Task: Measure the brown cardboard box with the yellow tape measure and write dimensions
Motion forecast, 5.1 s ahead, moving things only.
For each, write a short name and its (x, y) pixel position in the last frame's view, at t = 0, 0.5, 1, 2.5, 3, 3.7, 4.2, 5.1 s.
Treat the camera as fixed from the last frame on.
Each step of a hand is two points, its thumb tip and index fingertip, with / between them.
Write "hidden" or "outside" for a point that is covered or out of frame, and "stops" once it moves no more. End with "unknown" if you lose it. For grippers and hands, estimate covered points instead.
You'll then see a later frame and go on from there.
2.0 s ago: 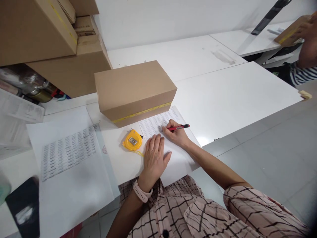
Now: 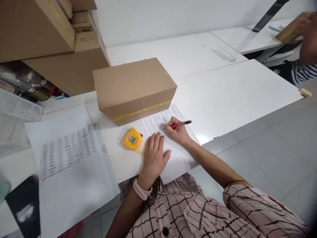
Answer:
red and black pen: (179, 124) (179, 124) (181, 136) (177, 136) stops
yellow tape measure: (132, 139) (132, 139) (132, 139) (85, 101) (83, 86) (66, 96) (65, 102) (167, 131)
left hand: (169, 149)/(164, 136) (169, 149)/(164, 137) (168, 149)/(165, 139) (69, 101)/(81, 95) (67, 83)/(77, 83) (49, 87)/(61, 92) (50, 99)/(60, 100) (172, 127)/(171, 122)
right hand: (164, 125)/(171, 128) (165, 126)/(171, 129) (176, 131)/(171, 129) (192, 60)/(195, 71) (159, 69)/(160, 73) (159, 71)/(160, 76) (162, 65)/(169, 73) (127, 59)/(138, 64)

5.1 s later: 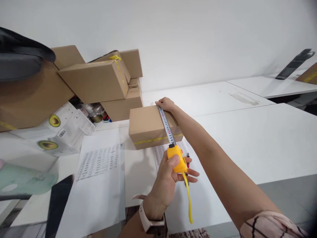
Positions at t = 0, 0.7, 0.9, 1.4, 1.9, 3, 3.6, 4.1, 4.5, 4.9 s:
yellow tape measure: (177, 159) (136, 157) (127, 149) (124, 130) (162, 150) (175, 163) (170, 182) (167, 213) (172, 218) (160, 211)
brown cardboard box with yellow tape stripe: (154, 126) (154, 126) (154, 126) (159, 121) (155, 113) (155, 113) (154, 117) (154, 124) stops
left hand: (179, 155)/(181, 152) (144, 162)/(132, 145) (135, 150)/(123, 141) (128, 129)/(122, 122) (164, 150)/(155, 137) (183, 169)/(169, 153) (180, 195)/(165, 166) (171, 231)/(166, 191) (176, 236)/(172, 194) (167, 223)/(149, 180)
right hand: (156, 102)/(162, 106) (188, 95)/(184, 102) (192, 116)/(186, 117) (181, 100)/(181, 99) (168, 91)/(167, 95) (166, 97)/(158, 94) (162, 103)/(163, 99) (216, 119)/(193, 114) (211, 144)/(210, 149) (203, 153)/(202, 157)

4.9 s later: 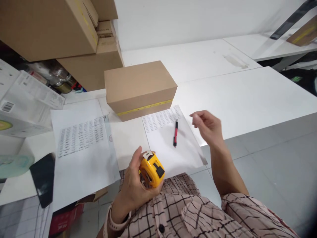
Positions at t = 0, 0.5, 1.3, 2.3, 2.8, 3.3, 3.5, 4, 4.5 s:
red and black pen: (176, 133) (175, 133) (176, 118) (179, 121) stops
yellow tape measure: (152, 170) (138, 136) (135, 135) stops
left hand: (158, 177)/(139, 148) (140, 141)/(131, 121) (174, 144)/(171, 133) (171, 142)/(169, 132) unknown
right hand: (193, 116)/(192, 120) (177, 131)/(171, 129) (172, 114)/(169, 118) (168, 122)/(172, 125) stops

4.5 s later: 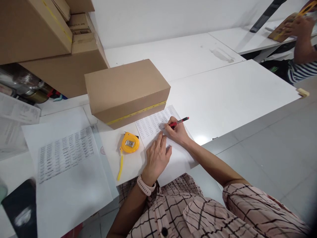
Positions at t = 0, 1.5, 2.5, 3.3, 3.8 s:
red and black pen: (176, 123) (177, 137) stops
yellow tape measure: (130, 143) (165, 179) (41, 103) (63, 99) (60, 110)
left hand: (169, 146)/(166, 136) (175, 191)/(170, 161) (33, 91)/(37, 89) (57, 86)/(65, 84) (77, 120)/(65, 94)
right hand: (165, 125)/(170, 128) (174, 170)/(165, 162) (155, 64)/(160, 66) (146, 70)/(150, 80) (148, 57)/(154, 65)

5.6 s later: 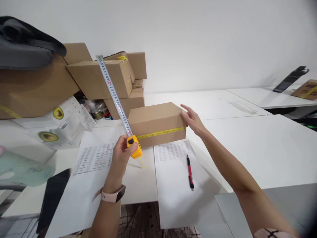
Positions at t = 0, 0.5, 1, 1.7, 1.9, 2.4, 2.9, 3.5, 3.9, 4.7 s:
red and black pen: (190, 173) (190, 173) (190, 173) (190, 173) (190, 173) (190, 173) (190, 173) (190, 173) (188, 178) (195, 178)
yellow tape measure: (134, 146) (135, 126) (168, 161) (174, 176) (175, 176) (172, 180) (163, 186) (164, 190) (156, 180) (144, 166)
brown cardboard box with yellow tape stripe: (158, 124) (159, 114) (156, 112) (157, 112) (157, 112) (157, 113) (155, 126) stops
left hand: (138, 143)/(134, 138) (143, 124)/(135, 120) (173, 156)/(170, 155) (180, 172)/(176, 168) (181, 174)/(176, 169) (177, 182)/(173, 170) (169, 194)/(164, 175) (169, 200)/(158, 165) (161, 187)/(149, 160) (176, 216)/(177, 181)
right hand: (181, 111)/(178, 108) (174, 91)/(177, 99) (170, 90)/(172, 98) (164, 91)/(170, 98) (164, 92)/(171, 98) (167, 89)/(171, 97) (179, 122)/(177, 123) (192, 166)/(192, 165) (178, 171)/(185, 179) (195, 169)/(190, 165)

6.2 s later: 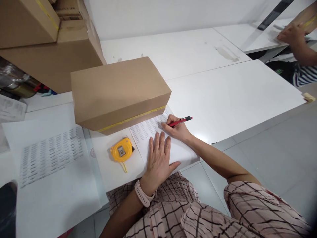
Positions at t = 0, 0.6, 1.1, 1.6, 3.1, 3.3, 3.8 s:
red and black pen: (178, 122) (179, 122) (179, 121) (179, 121) (187, 126) (184, 132) (186, 137)
right hand: (160, 124)/(170, 127) (161, 123)/(170, 126) (162, 123)/(171, 126) (162, 123)/(171, 126) (175, 121)/(176, 121) (184, 130)/(175, 125) (190, 129)/(183, 127)

